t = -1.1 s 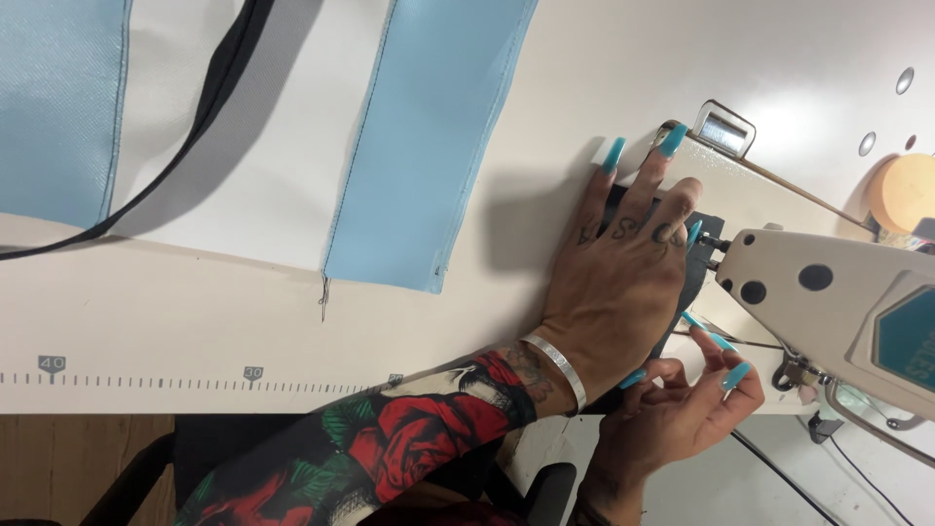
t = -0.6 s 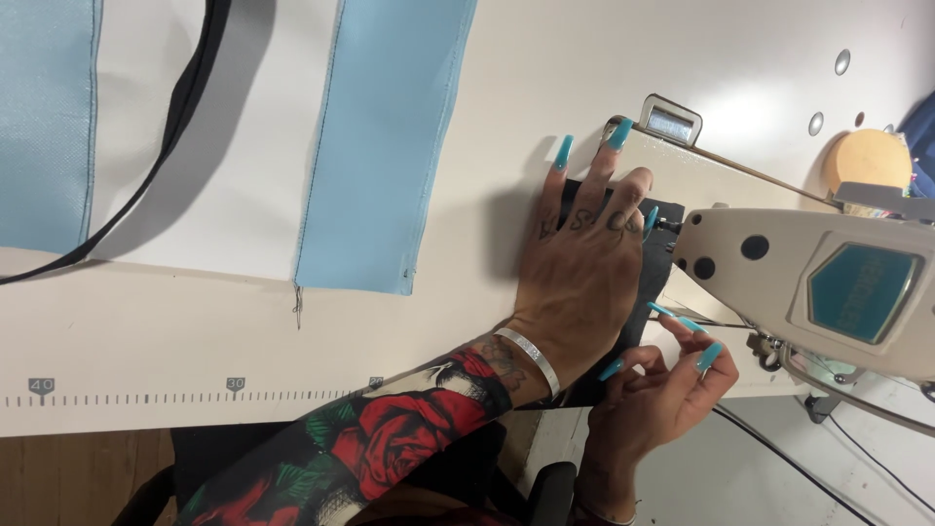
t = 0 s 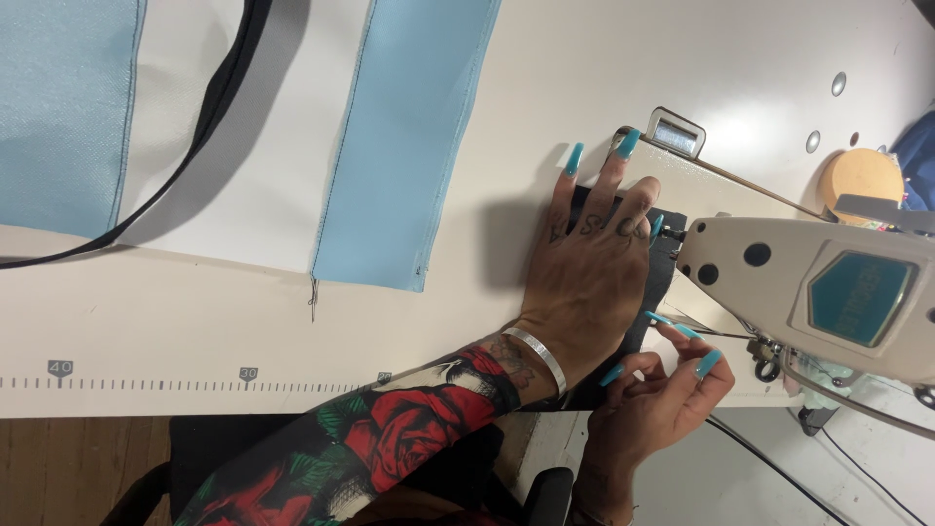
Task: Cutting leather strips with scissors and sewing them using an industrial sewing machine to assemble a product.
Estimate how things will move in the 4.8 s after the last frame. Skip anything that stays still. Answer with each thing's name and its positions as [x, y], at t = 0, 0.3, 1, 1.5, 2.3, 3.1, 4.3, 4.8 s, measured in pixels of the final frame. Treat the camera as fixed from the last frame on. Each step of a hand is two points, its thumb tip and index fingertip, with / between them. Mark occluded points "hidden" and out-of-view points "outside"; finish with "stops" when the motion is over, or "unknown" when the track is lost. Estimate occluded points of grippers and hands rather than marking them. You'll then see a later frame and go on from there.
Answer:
black leather piece: [628, 302] [630, 300] [617, 310] [616, 346] outside outside outside outside
left hand: [632, 232]/[640, 234] [635, 247]/[651, 225] [653, 246]/[647, 238] [630, 351]/[633, 358] outside outside outside outside
right hand: [704, 356]/[688, 348] [699, 362]/[682, 355] [656, 361]/[635, 350] [694, 346]/[759, 331] outside outside outside outside

